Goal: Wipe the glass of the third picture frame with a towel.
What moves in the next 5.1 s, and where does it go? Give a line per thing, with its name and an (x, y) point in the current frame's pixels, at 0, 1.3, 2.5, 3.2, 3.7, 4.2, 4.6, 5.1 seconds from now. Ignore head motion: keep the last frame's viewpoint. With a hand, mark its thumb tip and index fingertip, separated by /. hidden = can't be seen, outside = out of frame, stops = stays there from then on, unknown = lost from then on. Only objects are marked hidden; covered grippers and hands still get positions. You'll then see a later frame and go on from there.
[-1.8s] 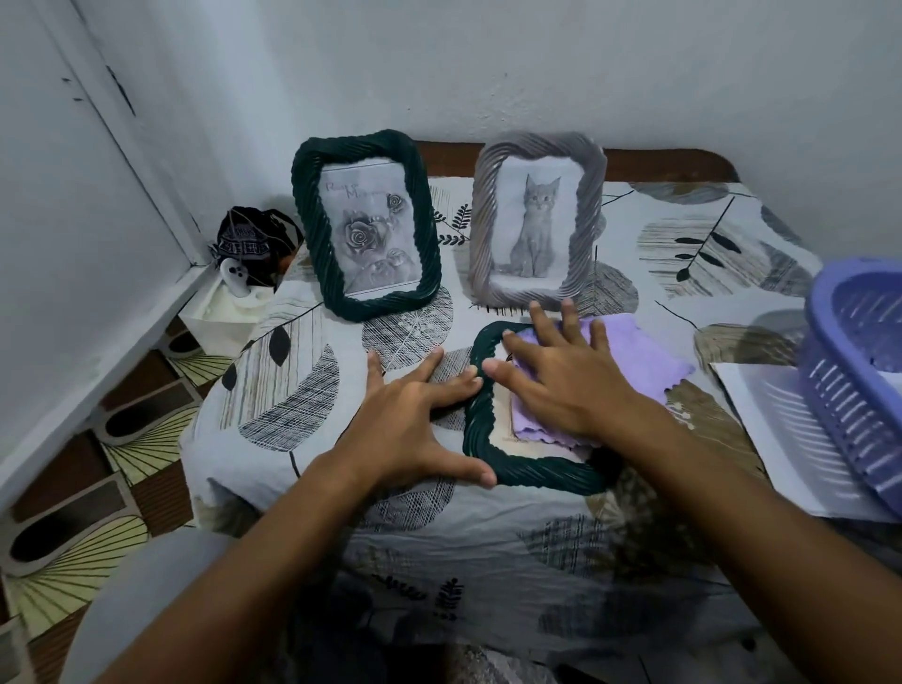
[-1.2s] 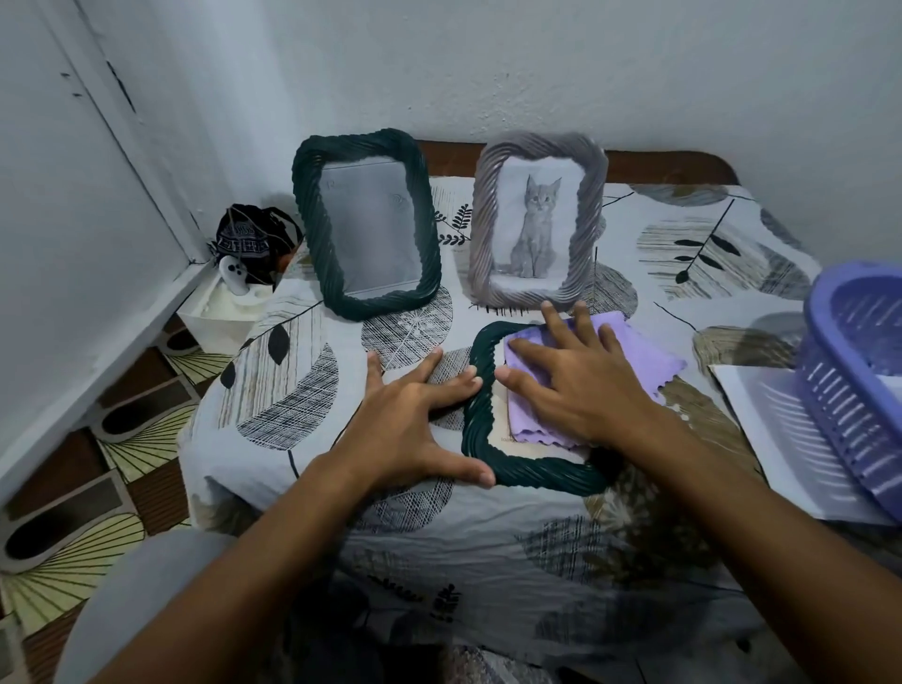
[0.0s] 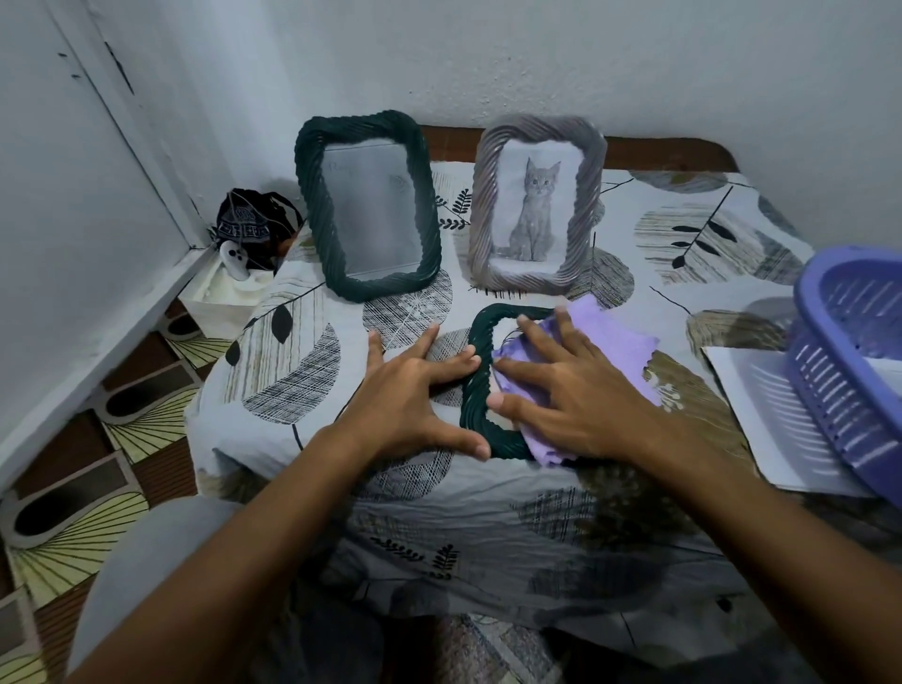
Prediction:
lilac cloth towel: (585, 369) (629, 396) (640, 382) (628, 370) (603, 396) (605, 392) (501, 343) (343, 350)
left hand: (499, 465)/(487, 347) (499, 459)/(487, 346) (503, 465)/(488, 347) (504, 461)/(484, 349) (499, 461)/(481, 348) (511, 429)/(485, 337) (437, 296)/(471, 316) (312, 314)/(322, 310)
right hand: (490, 396)/(489, 350) (560, 344)/(558, 337) (623, 436)/(595, 383) (618, 404)/(589, 363) (586, 363)/(606, 312) (601, 355)/(579, 341) (519, 295)/(489, 289) (385, 359)/(369, 318)

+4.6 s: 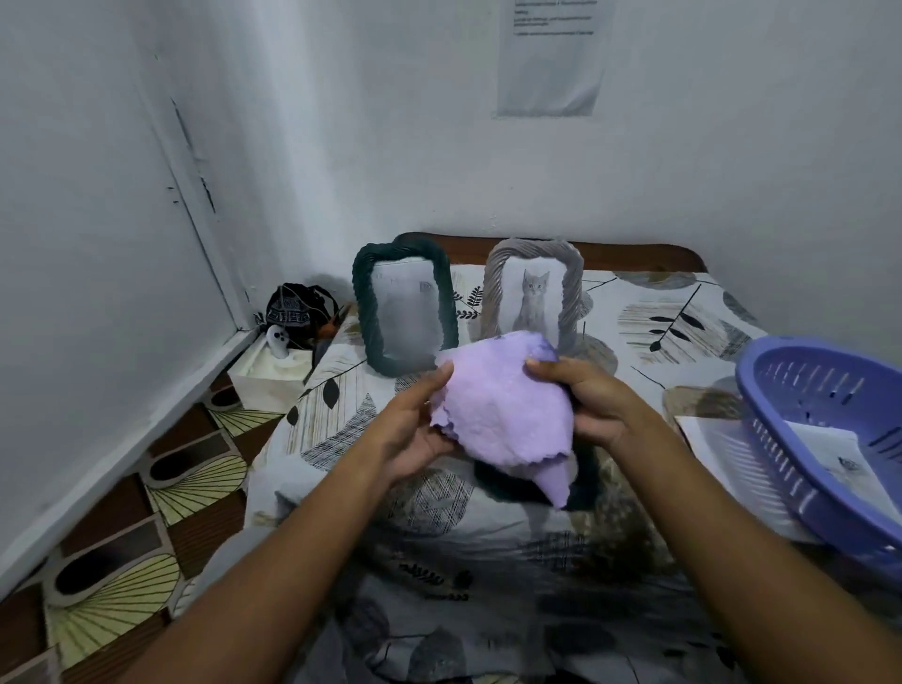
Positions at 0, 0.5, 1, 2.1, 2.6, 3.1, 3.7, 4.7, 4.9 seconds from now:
lilac cloth towel: (505, 406) (389, 414) (387, 443) (361, 430) stops
green picture frame with leaf drawing: (533, 472) (533, 472) (533, 472) (541, 439) (580, 391) (639, 352) (685, 299) (671, 323) (670, 324)
left hand: (459, 372)/(483, 388) (361, 385)/(367, 383) (361, 387)/(336, 404) (501, 386)/(507, 396) (505, 341)/(516, 360) (568, 295)/(606, 326) (653, 216)/(677, 265) (654, 244)/(660, 289) (647, 242)/(645, 287)
right hand: (517, 372)/(497, 367) (416, 421)/(404, 390) (419, 417)/(428, 422) (594, 411)/(594, 409) (632, 358)/(626, 353) (699, 322)/(693, 313) (748, 236)/(725, 262) (724, 267)/(710, 287) (723, 267)/(709, 286)

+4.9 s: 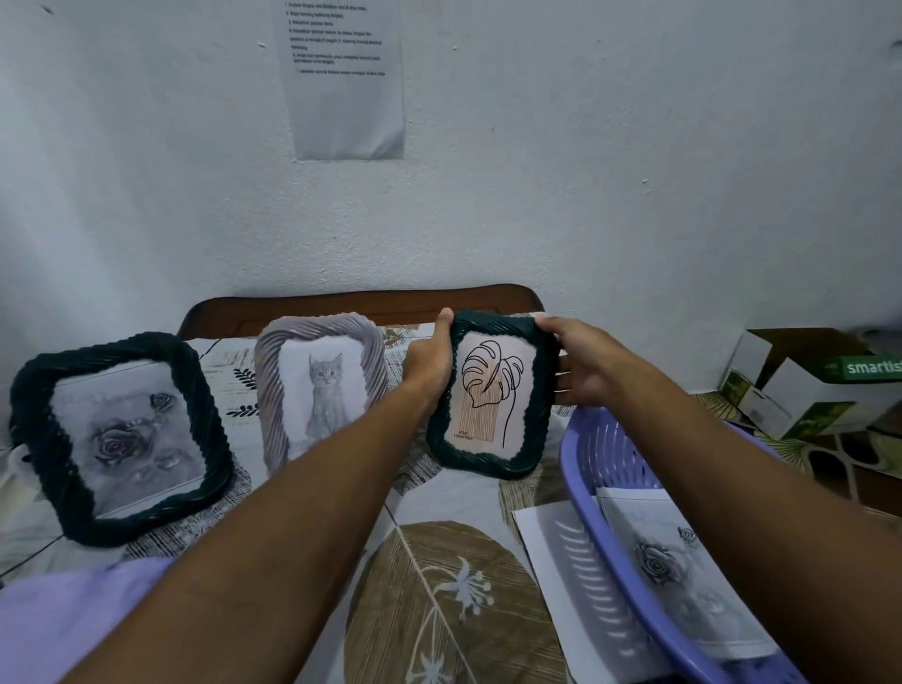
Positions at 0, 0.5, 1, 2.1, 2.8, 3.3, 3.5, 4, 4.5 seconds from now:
stack of white paper prints: (588, 592) (588, 592) (588, 592) (588, 592) (604, 590) (575, 580) (512, 574) (478, 510) (552, 539)
purple plastic basket: (691, 550) (691, 550) (771, 585) (774, 598) (777, 604) (791, 616) (789, 622) (826, 640) (826, 640)
left hand: (450, 304)/(463, 351) (461, 314)/(467, 318) (587, 599)/(527, 490) (553, 578)/(539, 542) (554, 559)/(540, 511) (536, 566)/(503, 485) (481, 553)/(456, 470) (418, 484)/(386, 405) (536, 397)/(520, 423)
right hand: (531, 324)/(525, 344) (563, 337)/(575, 353) (579, 542)/(594, 526) (579, 572)/(586, 543) (579, 569)/(586, 541) (582, 566)/(590, 540) (572, 567)/(585, 544) (512, 481)/(506, 490) (516, 497)/(504, 471)

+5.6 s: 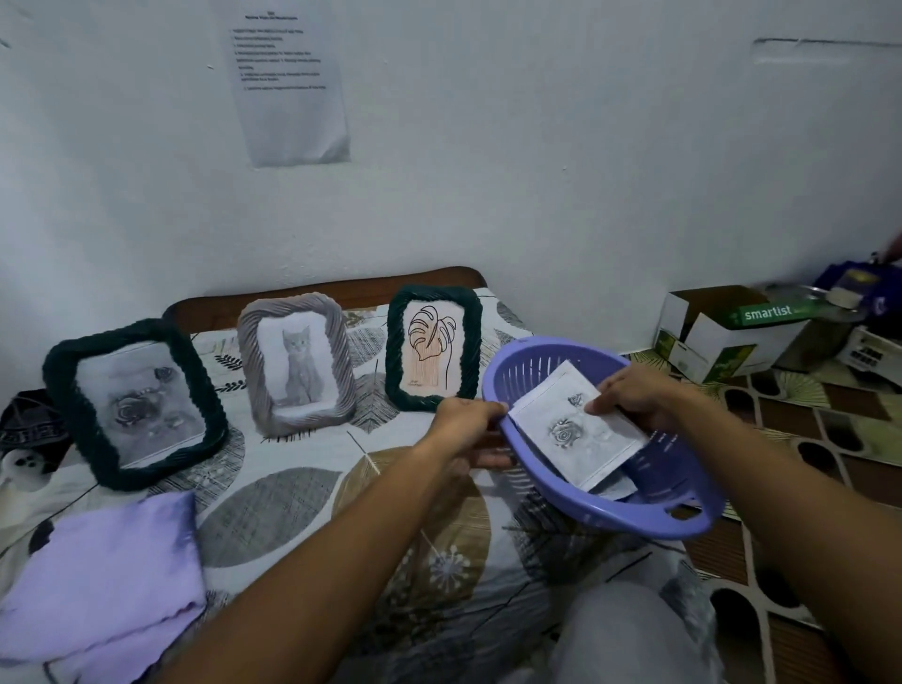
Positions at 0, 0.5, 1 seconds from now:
stack of white paper prints: (578, 426) (574, 446) (567, 434)
purple plastic basket: (603, 437) (604, 436) (592, 422)
right hand: (590, 421)/(599, 416) (621, 357)/(622, 353) (621, 363)/(625, 375)

